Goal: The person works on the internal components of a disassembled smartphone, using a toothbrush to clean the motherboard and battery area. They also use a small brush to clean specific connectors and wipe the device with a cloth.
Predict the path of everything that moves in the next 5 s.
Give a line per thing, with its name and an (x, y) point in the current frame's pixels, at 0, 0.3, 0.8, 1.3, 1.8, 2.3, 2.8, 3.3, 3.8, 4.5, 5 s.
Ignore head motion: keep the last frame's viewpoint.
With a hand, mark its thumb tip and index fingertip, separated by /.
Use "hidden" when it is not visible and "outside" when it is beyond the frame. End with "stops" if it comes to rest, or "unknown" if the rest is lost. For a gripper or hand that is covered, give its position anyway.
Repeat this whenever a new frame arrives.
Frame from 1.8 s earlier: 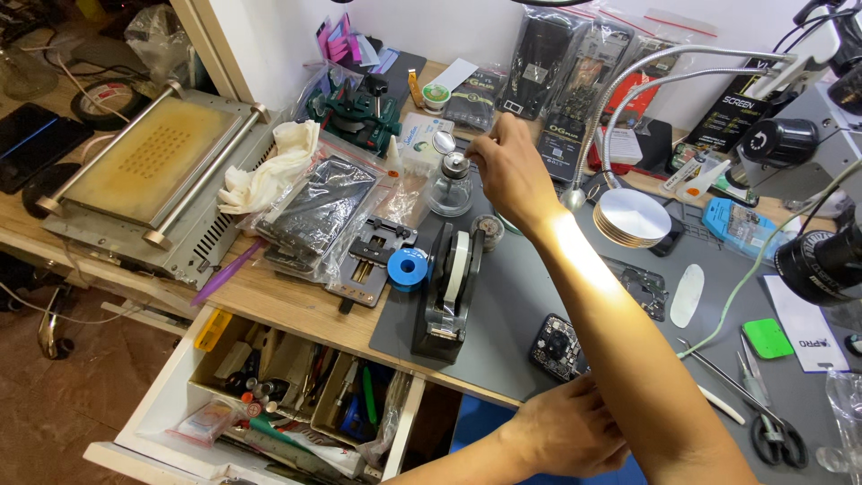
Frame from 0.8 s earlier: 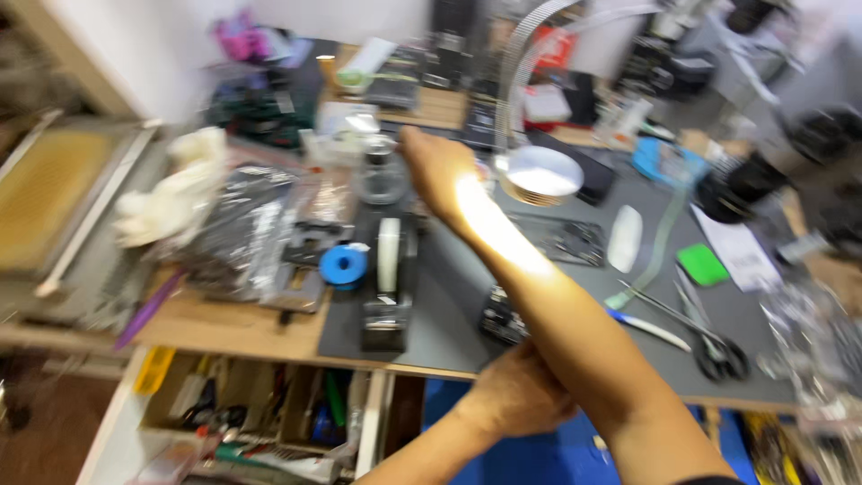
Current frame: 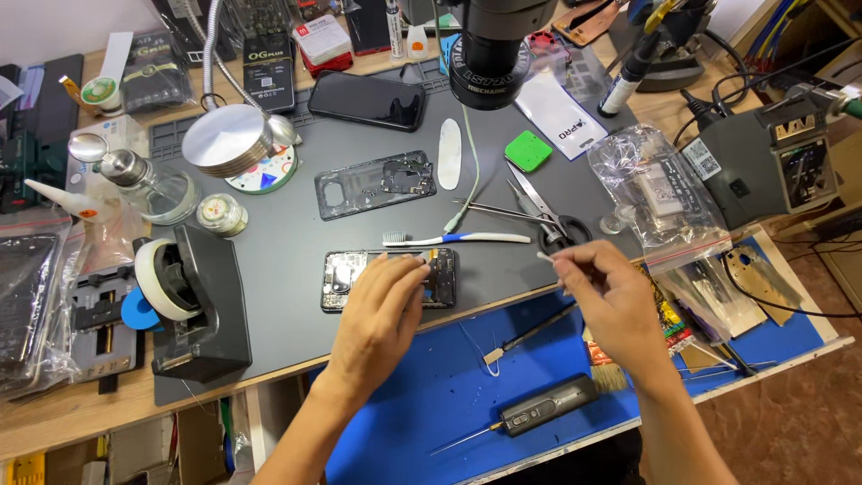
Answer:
white cotton swab: (551, 261) (532, 277) (469, 250) (460, 256) stops
left hand: (420, 287)/(427, 267) (428, 271)/(437, 263) stops
right hand: (560, 261)/(555, 259) (529, 277)/(523, 272) (469, 249)/(465, 246) (457, 256)/(455, 256) stops

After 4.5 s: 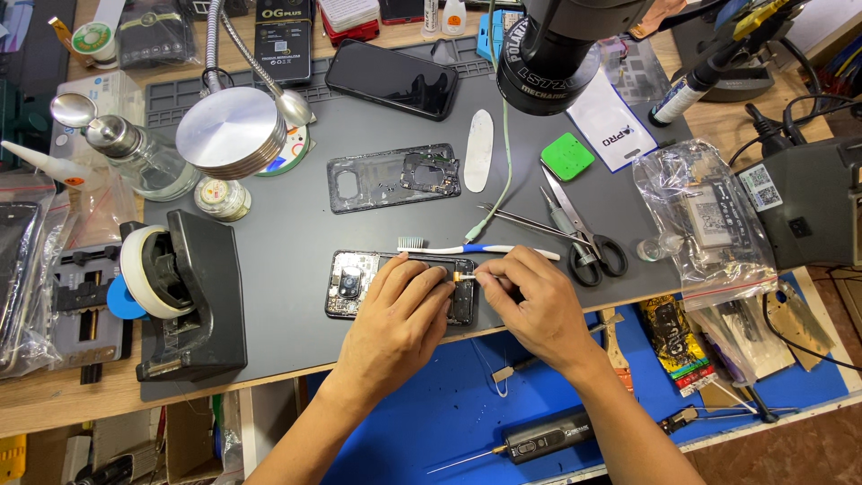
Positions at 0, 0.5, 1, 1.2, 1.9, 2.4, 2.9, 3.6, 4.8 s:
white cotton swab: (482, 276) (483, 276) (484, 276) (482, 275) (483, 274) (482, 274) (480, 275) (499, 264) (474, 300)
right hand: (479, 272)/(479, 277) (479, 271)/(482, 278) (484, 271)/(484, 278) (482, 270)/(484, 276) (482, 269)/(483, 277) (483, 270)/(484, 279) (479, 270)/(481, 277) (502, 266)/(491, 258) (469, 295)/(470, 293)

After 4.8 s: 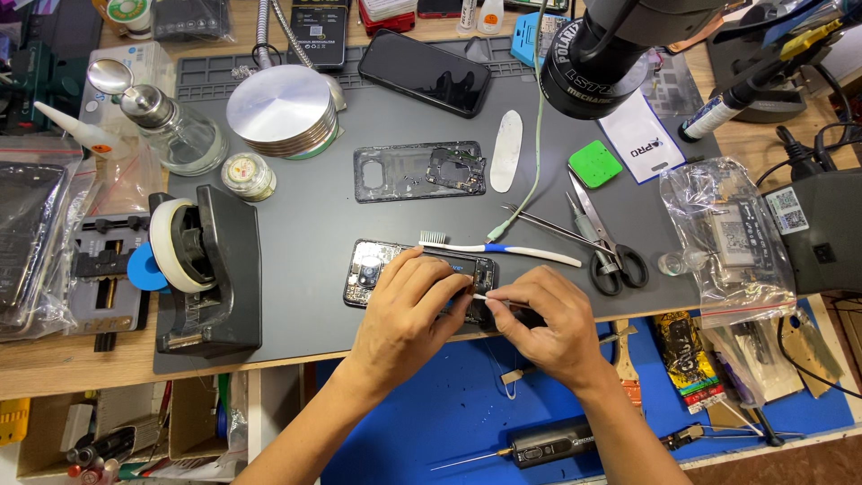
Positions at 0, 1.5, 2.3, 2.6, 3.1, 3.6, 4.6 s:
white cotton swab: (496, 299) (491, 298) (494, 294) (514, 287) (517, 275) (511, 281) (497, 287)
left hand: (467, 292)/(469, 277) (468, 293)/(470, 279) (468, 292)/(470, 278) (466, 289)/(467, 268) (475, 279)/(470, 257) (474, 279)/(471, 261) (474, 283)/(476, 269)
right hand: (491, 294)/(492, 292) (490, 294)/(490, 292) (489, 296)/(490, 294) (508, 279)/(504, 276) (516, 273)/(511, 256) (515, 280)/(511, 274) (502, 284)/(500, 279)

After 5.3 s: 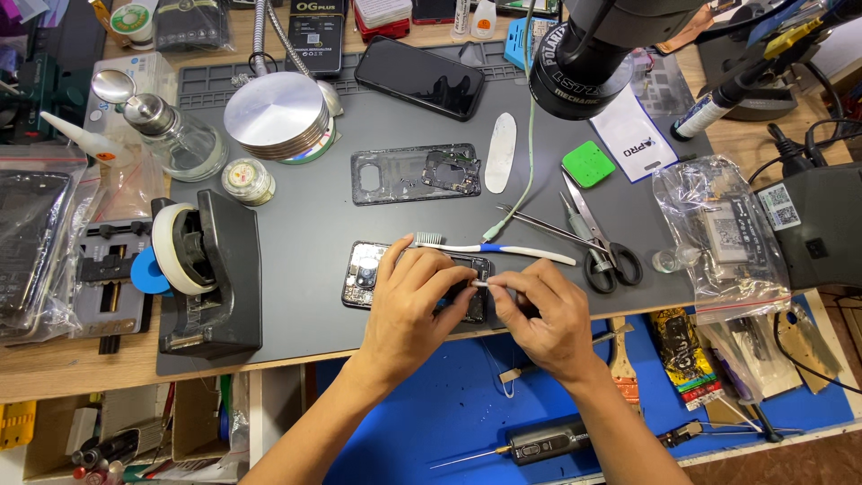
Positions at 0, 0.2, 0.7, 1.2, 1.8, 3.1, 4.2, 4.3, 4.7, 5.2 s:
white cotton swab: (490, 286) (489, 285) (488, 290) (497, 283) (493, 284) (501, 280) (524, 266) (522, 269) (402, 294) (394, 263)
opened smartphone with exposed motherboard and battery: (416, 283) (415, 283) (415, 282) (415, 283) (415, 282) (416, 283) (413, 288) (413, 288) (405, 285) (396, 284)
left hand: (471, 285)/(471, 273) (471, 285)/(471, 273) (471, 285)/(471, 273) (469, 287)/(470, 271) (469, 286)/(471, 272) (469, 286)/(470, 270) (440, 288)/(410, 231) (394, 280)/(367, 233) (336, 270)/(337, 233) (334, 272)/(338, 233)
right hand: (494, 286)/(493, 282) (492, 287)/(492, 282) (493, 287)/(493, 281) (504, 283)/(502, 277) (496, 286)/(495, 281) (509, 278)/(502, 275) (524, 265)/(515, 253) (520, 268)/(512, 253) (410, 289)/(407, 288) (398, 259)/(398, 259)

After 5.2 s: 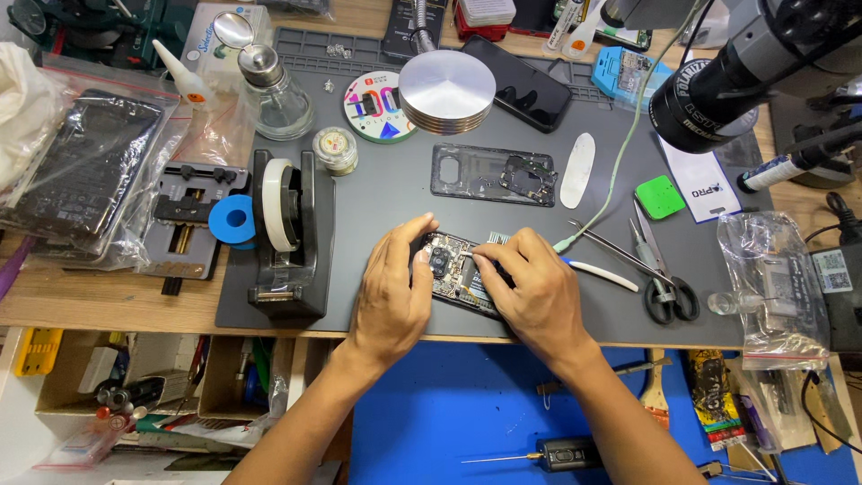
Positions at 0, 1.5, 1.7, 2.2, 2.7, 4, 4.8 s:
white cotton swab: (475, 257) (474, 259) (474, 257) (470, 260) (473, 255) (657, 222) (657, 222)
right hand: (481, 254)/(480, 254) (484, 254)/(486, 254) (485, 254)/(487, 254) (484, 254)/(486, 254) (485, 254)/(486, 253) (595, 259)/(598, 254) (543, 255)/(544, 262)

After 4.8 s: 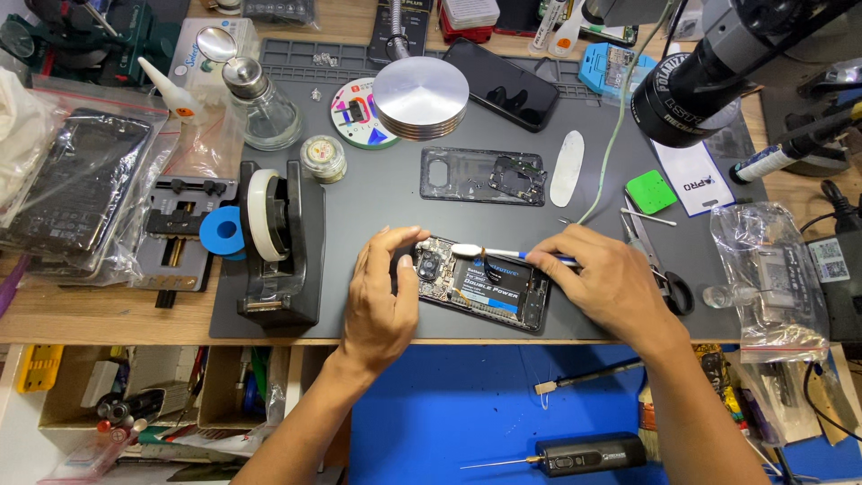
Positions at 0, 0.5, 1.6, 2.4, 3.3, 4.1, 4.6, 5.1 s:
opened smartphone with exposed motherboard and battery: (477, 283) (477, 283) (495, 284) (506, 288) (485, 286) (463, 279) stops
white and blue toothbrush: (541, 257) (532, 264) (630, 277) (621, 278) stops
left hand: (403, 259)/(417, 231) (400, 259)/(416, 231) (539, 290)/(545, 246) (541, 289)/(547, 243) (388, 240)/(390, 212) (383, 246)/(387, 219) stops
right hand: (533, 255)/(535, 261) (529, 257)/(533, 260) (635, 286)/(643, 274) (542, 261)/(545, 289) (502, 278)/(498, 263) (475, 266)/(455, 258) (465, 263)/(454, 258) (466, 265)/(453, 258)

